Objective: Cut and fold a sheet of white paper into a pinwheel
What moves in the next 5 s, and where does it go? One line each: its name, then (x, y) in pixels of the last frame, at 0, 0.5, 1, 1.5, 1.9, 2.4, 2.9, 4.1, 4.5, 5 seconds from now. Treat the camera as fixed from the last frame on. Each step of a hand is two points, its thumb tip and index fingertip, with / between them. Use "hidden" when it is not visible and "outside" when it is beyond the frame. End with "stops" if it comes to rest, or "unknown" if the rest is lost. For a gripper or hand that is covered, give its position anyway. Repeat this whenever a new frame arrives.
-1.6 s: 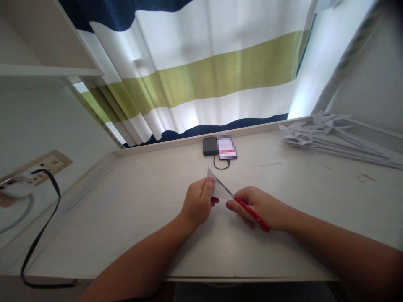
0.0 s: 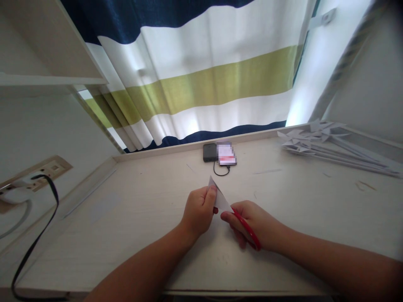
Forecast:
red-handled scissors: (237, 216) (237, 216) (237, 217) (237, 215) (237, 216) (239, 215) (237, 211) (250, 185) (248, 197) (244, 204)
folded white paper triangle: (219, 198) (219, 198) (219, 200) (220, 201) (221, 201) (225, 204) (225, 204) (208, 181) (203, 183) (205, 187)
left hand: (215, 186)/(214, 206) (214, 186)/(214, 207) (214, 187)/(215, 209) (216, 188)/(217, 210) (216, 188)/(218, 212) (220, 191)/(221, 215) (220, 191)/(220, 214) (215, 184)/(212, 192) (212, 186)/(209, 194) (214, 190)/(212, 195)
right hand: (219, 215)/(236, 235) (218, 221)/(232, 230) (218, 219)/(232, 232) (220, 221)/(232, 230) (221, 221)/(233, 229) (227, 224)/(230, 229) (229, 222)/(232, 225) (240, 193)/(251, 195) (238, 211)/(252, 206) (234, 214)/(249, 212)

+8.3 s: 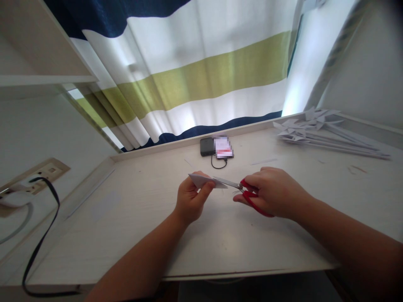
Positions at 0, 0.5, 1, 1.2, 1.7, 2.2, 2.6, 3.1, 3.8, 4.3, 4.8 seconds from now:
right hand: (236, 198)/(252, 196) (235, 200)/(250, 196) (234, 200)/(249, 197) (233, 200)/(248, 197) (232, 205)/(250, 199) (230, 200)/(248, 199) (232, 194)/(250, 194) (235, 208)/(253, 200) (234, 208)/(252, 203) (233, 205)/(255, 205) (237, 207)/(258, 205)

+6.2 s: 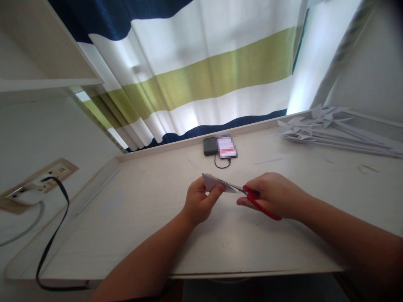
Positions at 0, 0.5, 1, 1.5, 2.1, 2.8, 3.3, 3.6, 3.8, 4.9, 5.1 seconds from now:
red-handled scissors: (248, 195) (248, 194) (250, 188) (254, 186) (257, 193) (257, 193) (257, 193) (259, 190) (259, 190) (251, 184) (248, 186)
folded white paper triangle: (214, 183) (214, 182) (211, 179) (219, 182) (227, 188) (215, 180) (217, 181) (214, 176) (211, 174) (220, 185) (219, 187)
left hand: (222, 187)/(220, 192) (222, 187)/(219, 191) (219, 184)/(217, 186) (226, 189)/(225, 190) (234, 196)/(234, 202) (220, 182)/(218, 195) (221, 183)/(223, 187) (213, 178)/(212, 181) (212, 176)/(204, 177) (218, 184)/(210, 171) (220, 185)/(212, 173)
right hand: (237, 203)/(257, 204) (235, 201)/(255, 203) (241, 198)/(258, 197) (251, 179)/(255, 179) (233, 195)/(237, 197) (238, 189)/(241, 194) (255, 170)/(255, 170) (265, 178)/(258, 178) (269, 186)/(260, 185) (248, 201)/(262, 188) (247, 204)/(261, 189)

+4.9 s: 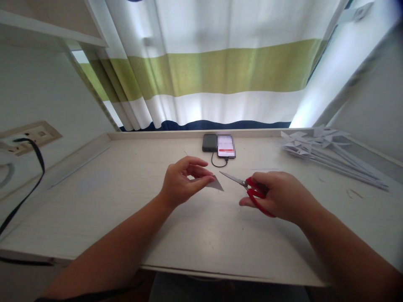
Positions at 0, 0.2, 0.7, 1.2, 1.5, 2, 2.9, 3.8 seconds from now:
red-handled scissors: (248, 187) (245, 189) (245, 191) (244, 192) (245, 192) (245, 192) (245, 194) (252, 178)
left hand: (214, 181)/(207, 166) (215, 183)/(209, 169) (216, 185)/(210, 170) (216, 185)/(211, 172) (216, 185)/(212, 173) (216, 184)/(216, 179) (217, 186)/(215, 177) (216, 184)/(214, 175)
right hand: (239, 203)/(255, 193) (238, 207)/(254, 195) (237, 207)/(252, 196) (237, 203)/(249, 196) (237, 203)/(252, 197) (236, 207)/(254, 198) (237, 203)/(252, 198) (251, 183)/(259, 184)

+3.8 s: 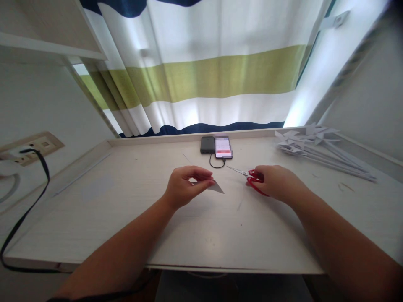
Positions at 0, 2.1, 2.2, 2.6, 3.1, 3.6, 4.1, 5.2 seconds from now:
red-handled scissors: (249, 177) (269, 192) stops
folded white paper triangle: (215, 186) (223, 186) (222, 186) (219, 188) (220, 193) (222, 193) (223, 189) (224, 189)
left hand: (214, 184)/(212, 175) (220, 197)/(216, 193) (218, 191)/(216, 191) (222, 197)/(215, 196) (222, 196)/(215, 195) (222, 191)/(219, 191) (221, 193)/(216, 192) (226, 199)/(219, 202)

